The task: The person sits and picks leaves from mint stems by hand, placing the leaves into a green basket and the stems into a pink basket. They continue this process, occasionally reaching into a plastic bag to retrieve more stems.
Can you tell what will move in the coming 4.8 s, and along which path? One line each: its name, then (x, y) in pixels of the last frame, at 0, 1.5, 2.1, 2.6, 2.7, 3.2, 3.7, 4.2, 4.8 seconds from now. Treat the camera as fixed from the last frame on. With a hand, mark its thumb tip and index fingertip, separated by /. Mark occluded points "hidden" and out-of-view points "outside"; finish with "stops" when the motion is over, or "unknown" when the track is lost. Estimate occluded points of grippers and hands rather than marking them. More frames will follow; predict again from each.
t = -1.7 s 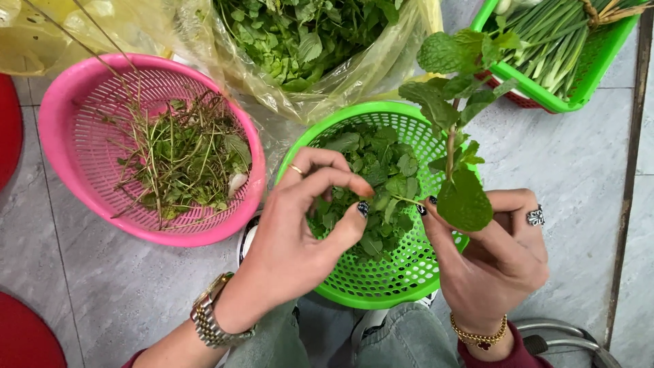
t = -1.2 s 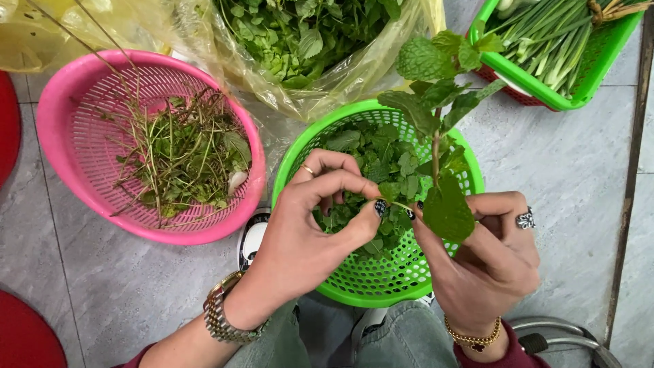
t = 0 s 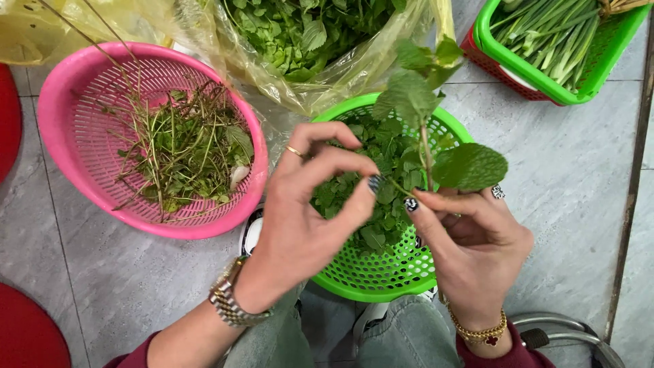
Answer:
long mint stem: (426, 158) (400, 176) (403, 187) (395, 185) (394, 187) (417, 183) (397, 195) stops
left hand: (370, 184)/(374, 173) (380, 180)/(375, 167) (391, 205)/(392, 192) (382, 200)/(387, 188) (379, 201)/(385, 186) (375, 187)/(367, 168) (376, 181)/(371, 166) (380, 196)/(385, 172) (381, 195)/(388, 184)
right hand: (413, 204)/(426, 190) (408, 224)/(418, 215) (407, 227)/(415, 228) (400, 221)/(411, 215) (397, 222)/(407, 215) (424, 207)/(430, 198) (409, 220)/(412, 207) (415, 215)/(413, 210) (410, 217)/(408, 210)

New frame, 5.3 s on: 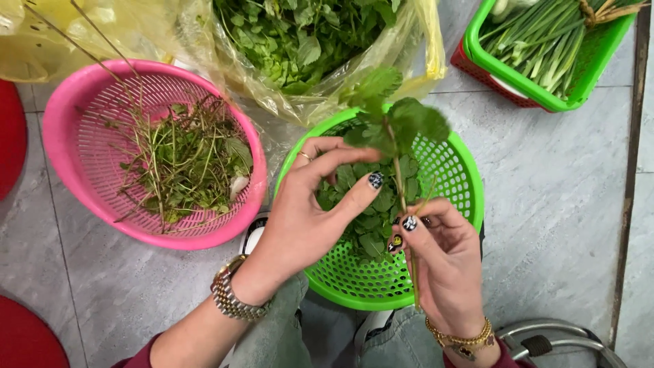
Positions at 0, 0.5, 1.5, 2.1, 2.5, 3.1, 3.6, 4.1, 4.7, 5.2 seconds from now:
long mint stem: (401, 192) (402, 191) (404, 196) (399, 204) (402, 207) (394, 207) (396, 209) (396, 205) (395, 204) (404, 202)
left hand: (374, 185)/(378, 156) (395, 212)/(397, 200) (387, 216)/(370, 207) (377, 199)/(373, 196) (379, 212)/(387, 195) (385, 208)/(372, 207) (369, 201)/(371, 190) (388, 197)/(378, 180) (384, 196)/(389, 188) (385, 206)/(385, 155)
right hand: (404, 227)/(412, 215) (424, 212)/(423, 195) (403, 224)/(401, 193) (401, 230)/(398, 201) (400, 221)/(405, 214) (394, 217)/(400, 212) (396, 217)/(401, 213) (401, 217)/(410, 207) (400, 205)/(404, 195) (405, 215)/(414, 203)

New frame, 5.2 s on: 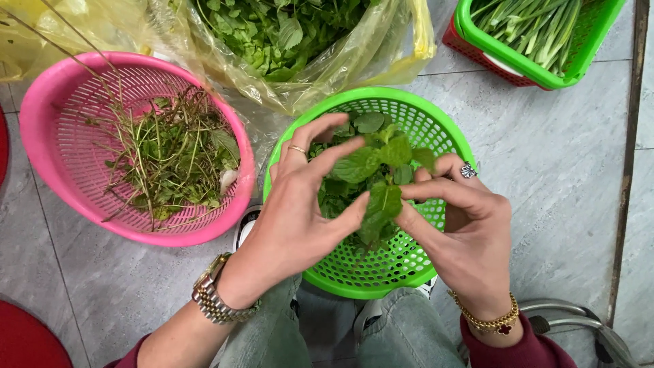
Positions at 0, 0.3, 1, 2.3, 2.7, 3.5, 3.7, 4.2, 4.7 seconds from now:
left hand: (369, 197)/(367, 144) (369, 207)/(372, 182) (373, 196)/(377, 187) (331, 164)/(339, 145) (350, 190)/(369, 179) (363, 187)/(371, 175) (355, 174)/(363, 164) (367, 196)/(373, 187) (365, 191)/(370, 180)
right hand: (392, 205)/(400, 192) (388, 202)/(399, 198) (382, 210)/(409, 217) (403, 202)/(406, 195) (402, 207)/(401, 200) (407, 203)/(407, 196) (406, 205)/(409, 196) (403, 203)/(404, 197) (402, 207)/(402, 197)

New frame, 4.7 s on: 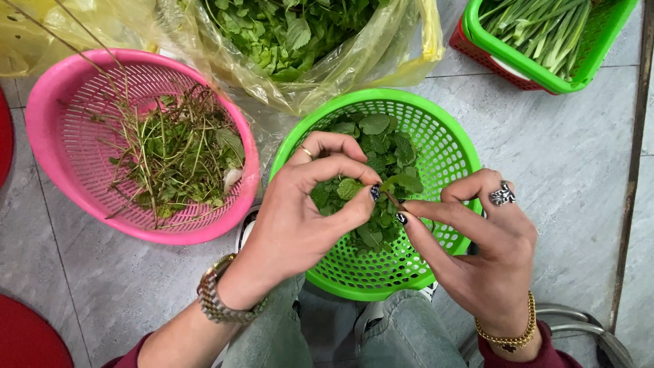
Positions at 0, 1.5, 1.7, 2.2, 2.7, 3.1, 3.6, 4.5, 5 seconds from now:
long mint stem: (399, 206) (412, 261) (427, 247) (239, 136) (75, 143) stops
small mint sprig: hidden hidden hidden hidden hidden hidden (239, 45) (382, 177) (399, 202)
left hand: (373, 195)/(378, 184) (371, 190)/(384, 183) (344, 155)/(355, 145) (331, 205)/(345, 209) (253, 86)/(256, 90) (261, 30)/(265, 17) (226, 43)/(228, 27) (331, 175)/(336, 108) (374, 191)/(378, 172)
right hand: (408, 211)/(409, 201) (397, 222)/(385, 217) (408, 206)/(400, 198) (175, 139)/(125, 26) (329, 132)/(320, 113) (319, 158)/(304, 145) (338, 138)/(326, 112) (403, 188)/(404, 181) (412, 210)/(418, 205)

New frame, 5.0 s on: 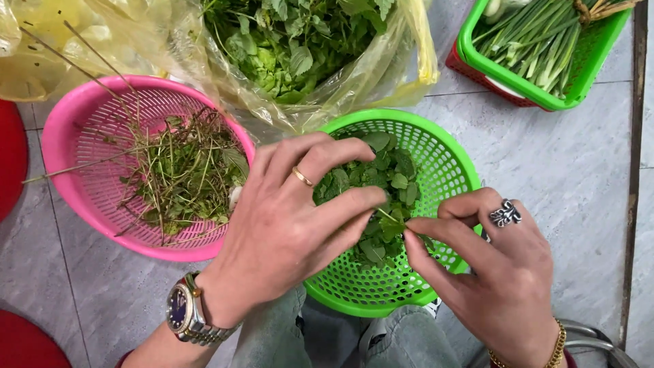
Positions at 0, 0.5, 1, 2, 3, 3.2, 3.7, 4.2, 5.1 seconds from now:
left hand: (373, 210)/(376, 193) (377, 213)/(359, 168) (374, 214)/(372, 200) (380, 217)/(378, 204) (371, 215)/(369, 188) (374, 205)/(385, 198) (375, 217)/(374, 201) (364, 209)/(370, 200) (373, 216)/(381, 205)
right hand: (409, 228)/(415, 223) (408, 230)/(416, 228) (413, 230)/(418, 230) (405, 239)/(415, 238) (408, 244)/(411, 241) (407, 250)/(412, 248) (405, 249)/(410, 246) (409, 247)/(413, 245) (408, 245)/(410, 239)

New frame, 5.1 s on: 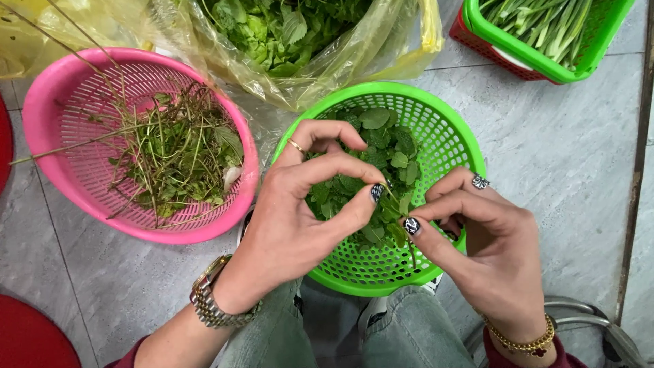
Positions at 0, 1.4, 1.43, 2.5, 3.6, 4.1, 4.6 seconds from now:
small mint sprig: (399, 210) (397, 211) (397, 211) (389, 200) (395, 204) (410, 196) (400, 199)
left hand: (372, 194)/(381, 182) (386, 210)/(386, 205) (384, 208)/(387, 204) (374, 186)/(371, 183) (363, 178)/(369, 165) (392, 206)/(375, 203) (387, 206)/(388, 200)

